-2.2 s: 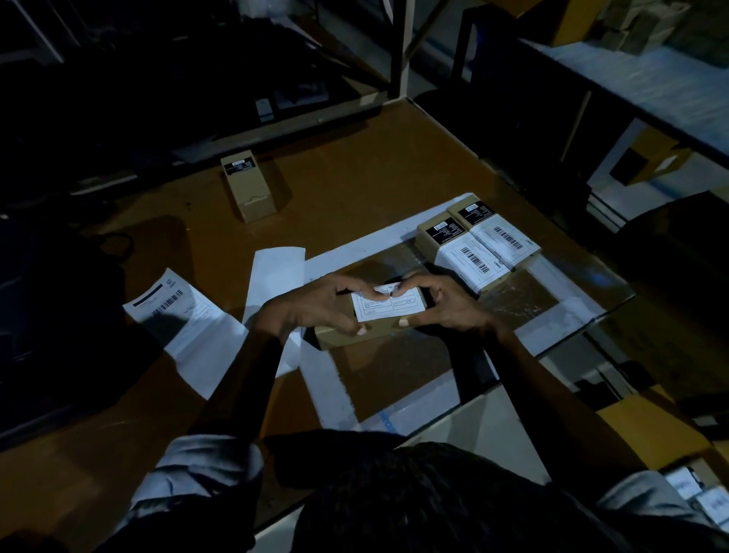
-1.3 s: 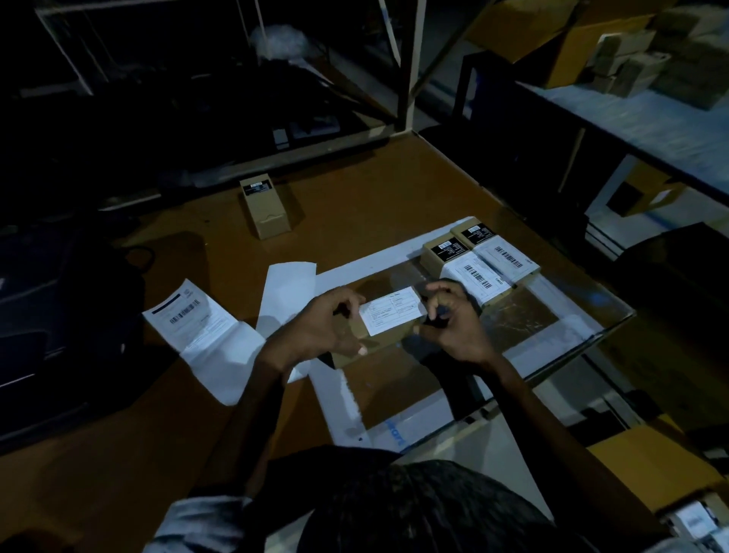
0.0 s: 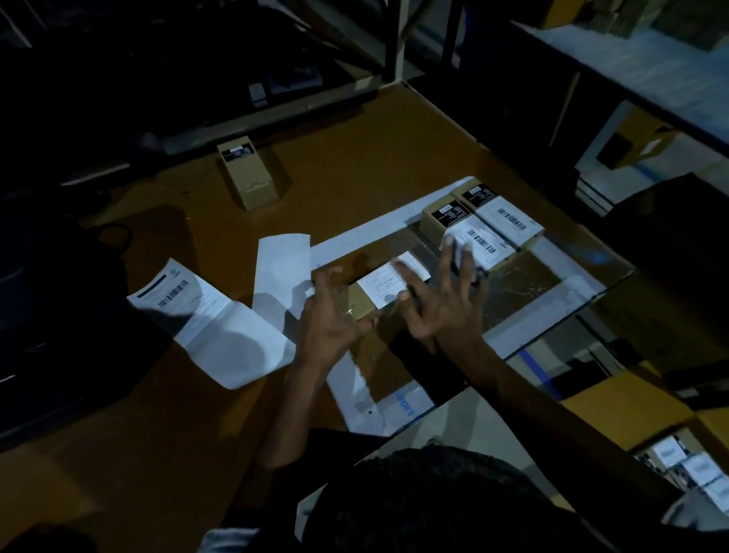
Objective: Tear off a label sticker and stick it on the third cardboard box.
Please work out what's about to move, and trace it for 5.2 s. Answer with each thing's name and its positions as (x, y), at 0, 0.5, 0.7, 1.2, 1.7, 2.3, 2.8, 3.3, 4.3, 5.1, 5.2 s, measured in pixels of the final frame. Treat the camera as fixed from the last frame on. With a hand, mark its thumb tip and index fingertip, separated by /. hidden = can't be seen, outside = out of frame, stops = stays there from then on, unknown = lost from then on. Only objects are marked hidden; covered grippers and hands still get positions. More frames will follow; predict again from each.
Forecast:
small cardboard box with white shipping label: (379, 292) (378, 289) (378, 290) (383, 318) (388, 306) (387, 313) (385, 316) (387, 315) (385, 316) (371, 320) (366, 322)
left hand: (378, 318)/(340, 267) (375, 319)/(342, 270) (377, 318)/(341, 268) (368, 335)/(357, 296) (374, 310)/(363, 273) (357, 271)/(339, 259) (352, 271)/(343, 262) (351, 271)/(342, 266) (349, 272)/(341, 264) (327, 281)/(327, 274) (318, 287)/(319, 280)
right hand: (401, 289)/(404, 253) (371, 310)/(373, 273) (407, 288)/(411, 253) (433, 283)/(425, 272) (442, 276)/(427, 280) (422, 313)/(422, 321) (424, 329)/(419, 325) (415, 314)/(411, 312) (399, 307)/(399, 304) (411, 328)/(410, 338) (408, 328)/(407, 325)

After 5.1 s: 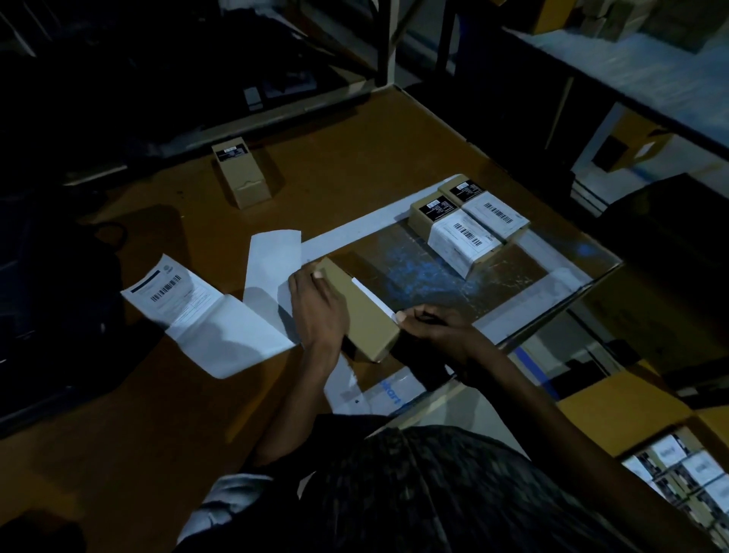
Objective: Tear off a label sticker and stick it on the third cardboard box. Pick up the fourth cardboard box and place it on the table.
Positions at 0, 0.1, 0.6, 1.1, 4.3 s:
small cardboard box with white shipping label: (358, 310) (353, 311) (361, 298) (364, 315) (428, 249)
small cardboard box with black sticker: (240, 172) (240, 172) (240, 172) (240, 172) (249, 220)
white barcode label sticker: (171, 293) (171, 293) (171, 293) (171, 293) (156, 297)
white label backing paper strip: (236, 336) (236, 336) (236, 336) (236, 336) (263, 341)
left hand: (314, 272)/(315, 267) (305, 278)/(307, 272) (324, 288)/(304, 292) (331, 313)/(304, 292) (220, 244)/(224, 245)
right hand: (395, 316)/(396, 327) (392, 317)/(393, 315) (401, 321)/(416, 255) (398, 330)/(405, 292) (271, 242)/(287, 228)

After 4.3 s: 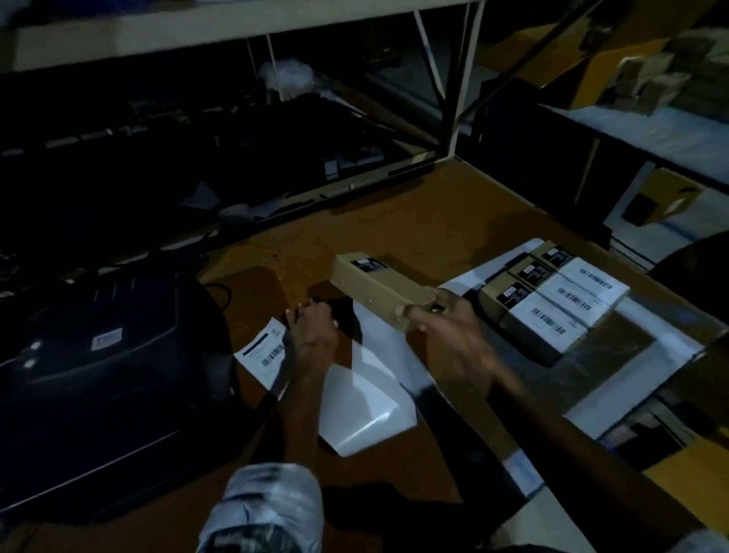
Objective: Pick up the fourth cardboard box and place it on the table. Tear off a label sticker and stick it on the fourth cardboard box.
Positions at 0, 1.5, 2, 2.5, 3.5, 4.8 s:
small cardboard box with black sticker: (382, 290) (498, 375) (488, 375) (482, 391) (507, 396) (507, 396)
white barcode label sticker: (271, 359) (285, 361) (285, 361) (285, 361) (332, 367) (349, 326)
white label backing paper strip: (359, 405) (342, 406) (342, 406) (342, 406) (363, 425) (412, 434)
right hand: (401, 311)/(409, 296) (508, 385)/(484, 327) (505, 387)/(485, 327) (492, 402)/(469, 337) (371, 428)/(355, 399) (410, 386)/(393, 363)

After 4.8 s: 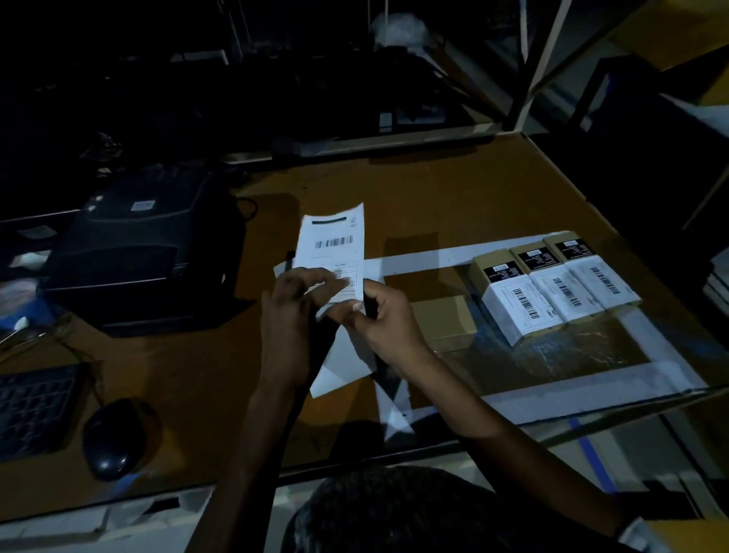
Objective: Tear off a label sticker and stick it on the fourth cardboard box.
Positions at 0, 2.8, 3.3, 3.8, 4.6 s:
white barcode label sticker: (331, 253) (204, 239) (319, 243) (377, 235) (399, 311)
white label backing paper strip: (342, 348) (313, 278) (305, 294) stops
left hand: (347, 304)/(345, 278) (159, 243)/(176, 267) (278, 262)/(276, 268) (376, 290)/(373, 277) (411, 255)/(406, 254)
right hand: (346, 303)/(338, 281) (328, 233)/(337, 223) (350, 244)/(322, 289) (381, 269)/(373, 261) (406, 331)/(403, 316)

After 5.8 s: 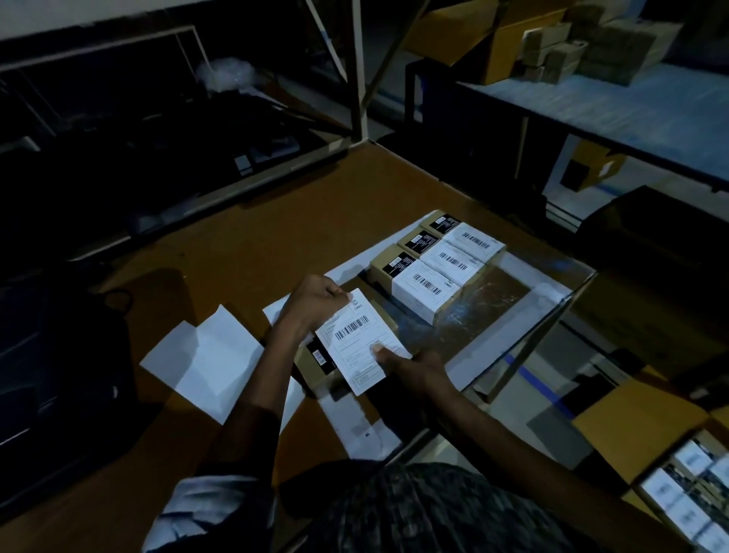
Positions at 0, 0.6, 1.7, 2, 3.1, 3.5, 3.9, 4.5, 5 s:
left hand: (350, 295)/(344, 305) (355, 298)/(349, 304) (358, 298)/(351, 305) (358, 299)/(350, 306) (359, 301)/(352, 305) (355, 317)/(351, 295) (340, 331)/(296, 283) (343, 340)/(308, 296) (348, 349)/(308, 297)
right hand: (371, 350)/(376, 365) (379, 350)/(384, 353) (381, 348)/(384, 355) (384, 347)/(385, 352) (383, 344)/(392, 352) (380, 340)/(391, 362) (380, 341)/(390, 351) (376, 349)/(383, 352) (368, 356)/(415, 311)

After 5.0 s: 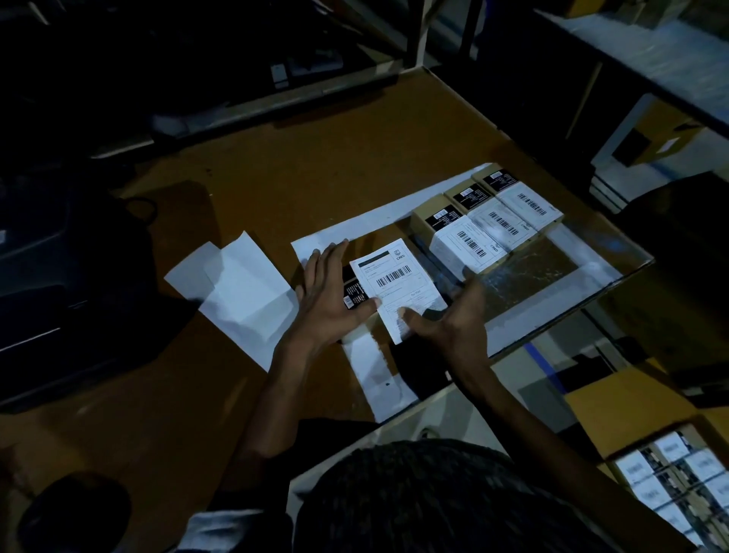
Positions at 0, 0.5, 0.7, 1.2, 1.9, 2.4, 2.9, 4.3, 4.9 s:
white barcode label sticker: (398, 288) (392, 283) (393, 284) (391, 284) (394, 289) (393, 289) (393, 289) (404, 298) (394, 305)
left hand: (381, 299)/(345, 239) (381, 326)/(346, 243) (380, 327)/(341, 245) (378, 327)/(341, 250) (379, 326)/(337, 248) (380, 327)/(338, 249) (377, 328)/(343, 248) (379, 266)/(367, 268) (356, 273)/(363, 282)
right hand: (402, 310)/(456, 271) (369, 308)/(374, 275) (392, 291)/(394, 261) (387, 288)/(384, 256) (420, 275)/(420, 245) (414, 286)/(416, 253) (398, 275)/(396, 244) (398, 258)/(389, 258) (379, 270)/(360, 272)

